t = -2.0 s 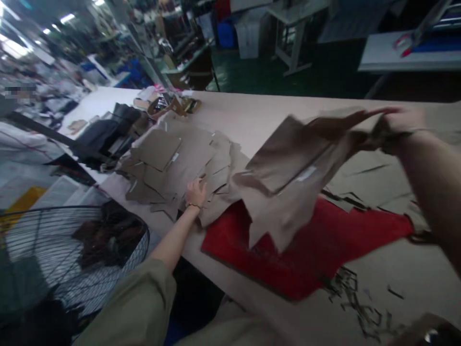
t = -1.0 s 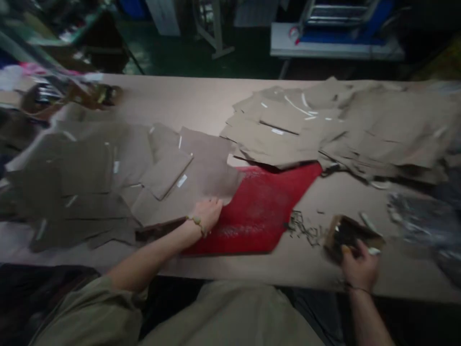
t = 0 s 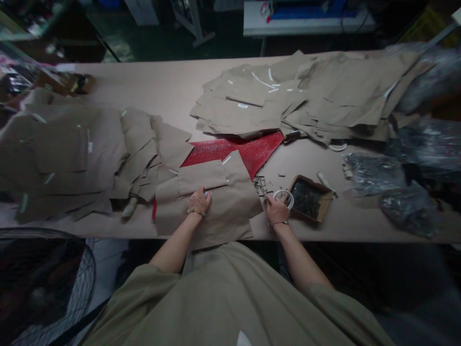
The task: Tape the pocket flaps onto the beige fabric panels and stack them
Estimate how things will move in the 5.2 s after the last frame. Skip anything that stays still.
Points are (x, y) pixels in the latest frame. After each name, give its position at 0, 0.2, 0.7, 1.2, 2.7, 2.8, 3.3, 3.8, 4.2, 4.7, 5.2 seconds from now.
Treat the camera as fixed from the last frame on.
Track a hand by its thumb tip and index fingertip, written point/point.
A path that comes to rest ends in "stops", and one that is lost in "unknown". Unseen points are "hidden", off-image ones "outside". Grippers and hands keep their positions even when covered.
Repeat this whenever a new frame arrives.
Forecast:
white tape roll: (284, 200) (285, 198) (323, 204) (256, 200) (222, 180) (222, 180) (221, 176) (219, 176) (219, 183) (224, 202) (240, 202)
small wooden-handled tool: (267, 200) (270, 197) (305, 199) (250, 204) (213, 189) (212, 189) (211, 190) (210, 191) (213, 191) (224, 211) (242, 200)
left hand: (209, 192)/(204, 190) (208, 195)/(201, 192) (210, 217)/(209, 213) (222, 217)/(225, 210) (205, 194)/(206, 192) (205, 194)/(206, 192) (207, 194)/(207, 193) (202, 193)/(200, 191) (205, 188)/(204, 181) (210, 207)/(211, 205) (209, 201)/(212, 202)
right hand: (267, 200)/(266, 195) (272, 199)/(274, 192) (303, 201)/(303, 197) (250, 205)/(248, 200) (209, 191)/(209, 190) (209, 191)/(210, 190) (209, 191)/(211, 188) (207, 192)/(211, 188) (210, 193)/(207, 179) (219, 208)/(216, 205) (237, 196)/(236, 193)

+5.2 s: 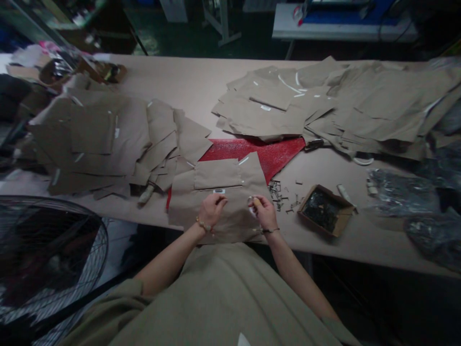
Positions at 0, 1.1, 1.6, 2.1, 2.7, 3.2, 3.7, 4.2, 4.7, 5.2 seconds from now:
beige fabric panel with pocket: (219, 196) (217, 184) (257, 134) (290, 92) stops
beige fabric panel with pocket: hidden (118, 132) (120, 118) (222, 189) (228, 192) stops
white tape roll: (254, 205) hidden hidden (337, 148) (345, 219) (334, 206) (240, 192) (244, 181) stops
small wooden-handled tool: (256, 203) hidden hidden hidden (326, 212) (322, 205) (237, 196) (233, 188) stops
left hand: (225, 199)/(226, 201) (178, 160)/(173, 163) (152, 142)/(158, 139) (217, 209)/(216, 205) (229, 187)/(225, 184) (232, 193)/(227, 186) (227, 198)/(229, 196) (224, 190)/(225, 188) stops
right hand: (253, 198)/(250, 195) (233, 156)/(230, 156) unknown

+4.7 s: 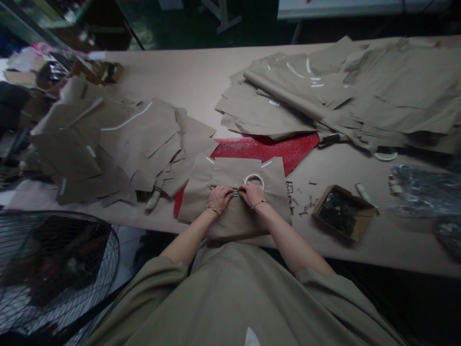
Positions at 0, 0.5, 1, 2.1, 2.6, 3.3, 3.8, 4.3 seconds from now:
white tape roll: (254, 183) (254, 183) (254, 183) (252, 180) (251, 187) (253, 210) (255, 213) (279, 207)
small wooden-handled tool: (241, 191) (242, 191) (241, 191) (239, 192) (244, 196) (252, 216) (257, 218) (282, 205)
left hand: (233, 194)/(233, 192) (233, 193)/(233, 192) (233, 193)/(233, 192) (229, 192)/(228, 190) (237, 193)/(234, 185) (245, 211)/(247, 209) (247, 214)/(248, 216) (243, 210)/(245, 212)
right hand: (239, 191)/(238, 191) (239, 192)/(238, 191) (239, 191)/(238, 191) (239, 192)/(240, 190) (240, 193)/(239, 179) (249, 214)/(246, 212) (252, 215)/(250, 216) (276, 198)/(273, 196)

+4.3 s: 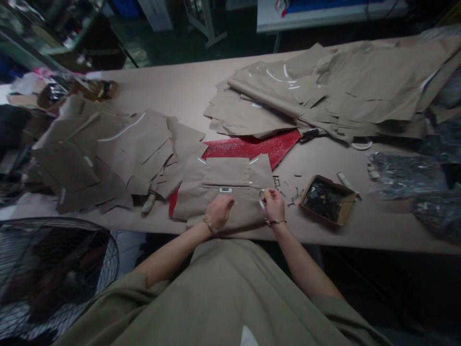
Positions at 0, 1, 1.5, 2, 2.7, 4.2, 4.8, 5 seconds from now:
beige fabric panel with pocket: (225, 193) (226, 191) (244, 147) (261, 106) stops
beige fabric panel with pocket: (134, 149) (134, 149) (129, 138) (241, 179) (227, 201) (220, 192) stops
white tape roll: (265, 198) hidden hidden hidden (347, 212) (237, 192) (239, 176) (239, 176)
small wooden-handled tool: (268, 196) hidden hidden hidden hidden (232, 197) (229, 186) (229, 186)
left hand: (231, 203)/(233, 205) (209, 178)/(201, 175) (163, 149)/(167, 151) (232, 214)/(233, 214) (233, 205)/(232, 204) (228, 200)/(228, 192) (221, 189)/(221, 186) (221, 188)/(221, 185)
right hand: (261, 189)/(260, 189) (253, 173)/(252, 171) unknown

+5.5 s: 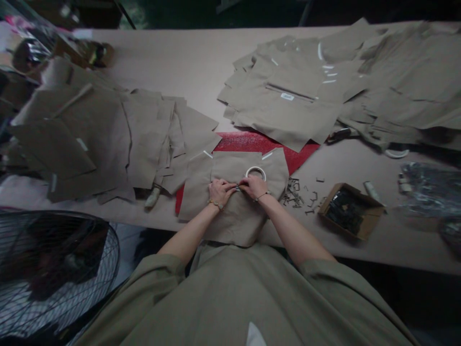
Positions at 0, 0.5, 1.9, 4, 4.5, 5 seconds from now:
beige fabric panel with pocket: (235, 195) (235, 195) (235, 195) hidden hidden (303, 86)
beige fabric panel with pocket: (101, 139) (101, 139) (101, 139) (101, 139) (128, 112) (230, 191)
white tape roll: (256, 177) (256, 176) (255, 178) hidden hidden (364, 181)
small wooden-handled tool: (243, 185) (242, 185) (245, 187) hidden hidden (342, 181)
left hand: (235, 189)/(235, 185) (234, 188)/(235, 184) (239, 185)/(236, 178) (134, 145)/(119, 142) (164, 151)/(169, 150) (229, 209)/(228, 207)
right hand: (240, 186)/(240, 185) (240, 185)/(240, 184) (242, 186)/(244, 169) unknown

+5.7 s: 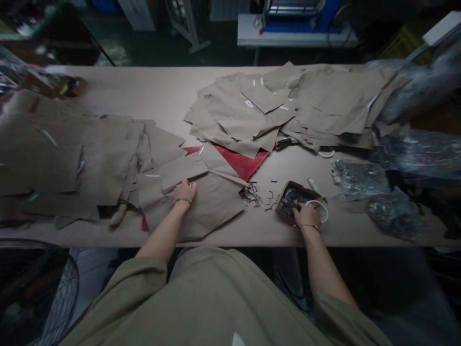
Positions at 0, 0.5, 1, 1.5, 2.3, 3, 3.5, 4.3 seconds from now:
beige fabric panel with pocket: (193, 194) (203, 200) stops
white tape roll: (316, 211) (318, 210) (264, 194) (216, 180) stops
left hand: (195, 184)/(189, 186) (204, 193)/(199, 188) (209, 213)/(212, 209) (199, 196)/(199, 194) (200, 196)/(200, 193) (199, 196)/(200, 194) stops

